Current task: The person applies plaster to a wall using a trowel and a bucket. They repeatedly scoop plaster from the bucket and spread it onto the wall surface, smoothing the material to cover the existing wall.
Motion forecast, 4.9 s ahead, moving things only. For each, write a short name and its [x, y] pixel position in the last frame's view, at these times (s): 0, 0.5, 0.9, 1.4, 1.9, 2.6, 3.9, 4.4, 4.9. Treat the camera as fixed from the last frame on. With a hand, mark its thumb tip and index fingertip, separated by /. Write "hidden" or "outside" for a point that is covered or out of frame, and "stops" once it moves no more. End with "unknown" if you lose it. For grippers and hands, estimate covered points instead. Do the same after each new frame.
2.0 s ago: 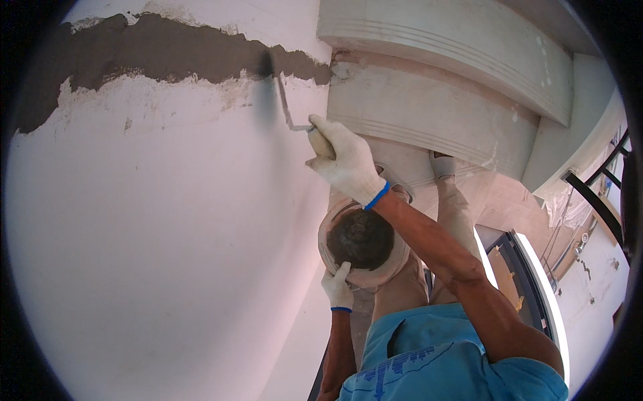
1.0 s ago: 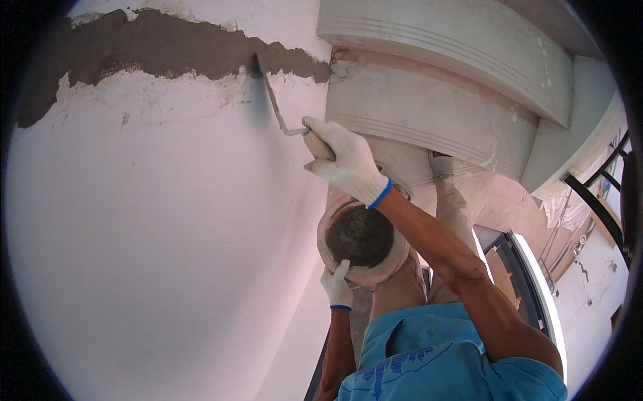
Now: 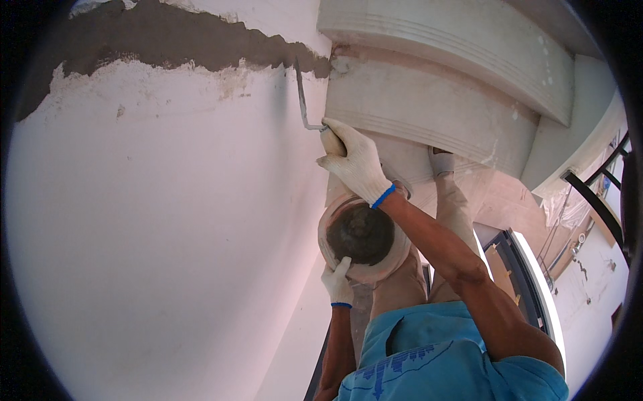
metal trowel with wooden handle: [305, 113] [284, 123] [297, 116] [284, 129] [271, 142] [276, 108] [311, 109] [305, 103] [288, 115]
right hand: [320, 161]/[326, 121] [307, 171]/[308, 129] [316, 165]/[318, 123] [315, 179]/[310, 131] [310, 192]/[300, 140] [302, 160]/[304, 114] [317, 148]/[327, 120] [309, 140]/[321, 110] [303, 160]/[313, 122]

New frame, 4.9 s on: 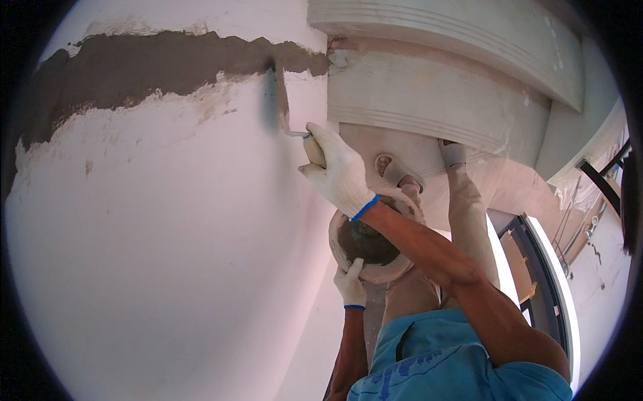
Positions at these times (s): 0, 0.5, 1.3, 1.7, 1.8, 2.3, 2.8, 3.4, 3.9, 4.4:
metal trowel with wooden handle: [286, 120] [284, 104] [283, 107] [296, 107] [287, 104] [290, 111] [277, 118] [264, 129] [258, 145] [258, 157]
round plaster bucket: [375, 236] [377, 232] [379, 229] [378, 229] [377, 229] [379, 227] [383, 226] stops
right hand: [306, 167]/[314, 126] [295, 154]/[304, 114] [300, 158]/[305, 119] [308, 158]/[316, 118] [300, 155]/[308, 115] [305, 163]/[312, 120] [297, 176]/[303, 127] [293, 186]/[294, 133] [295, 193]/[290, 140] [299, 201]/[290, 150]

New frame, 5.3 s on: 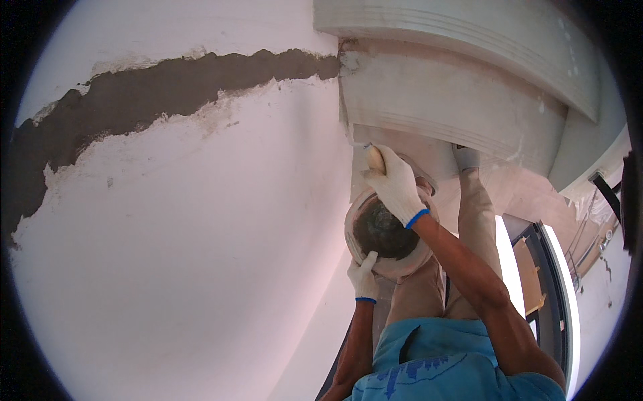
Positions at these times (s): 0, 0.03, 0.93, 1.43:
metal trowel with wooden handle: [351, 132] [349, 131] [306, 108] [319, 115]
right hand: [364, 174]/[373, 148] [361, 172]/[370, 145] [323, 151]/[331, 124] [336, 157]/[343, 133]

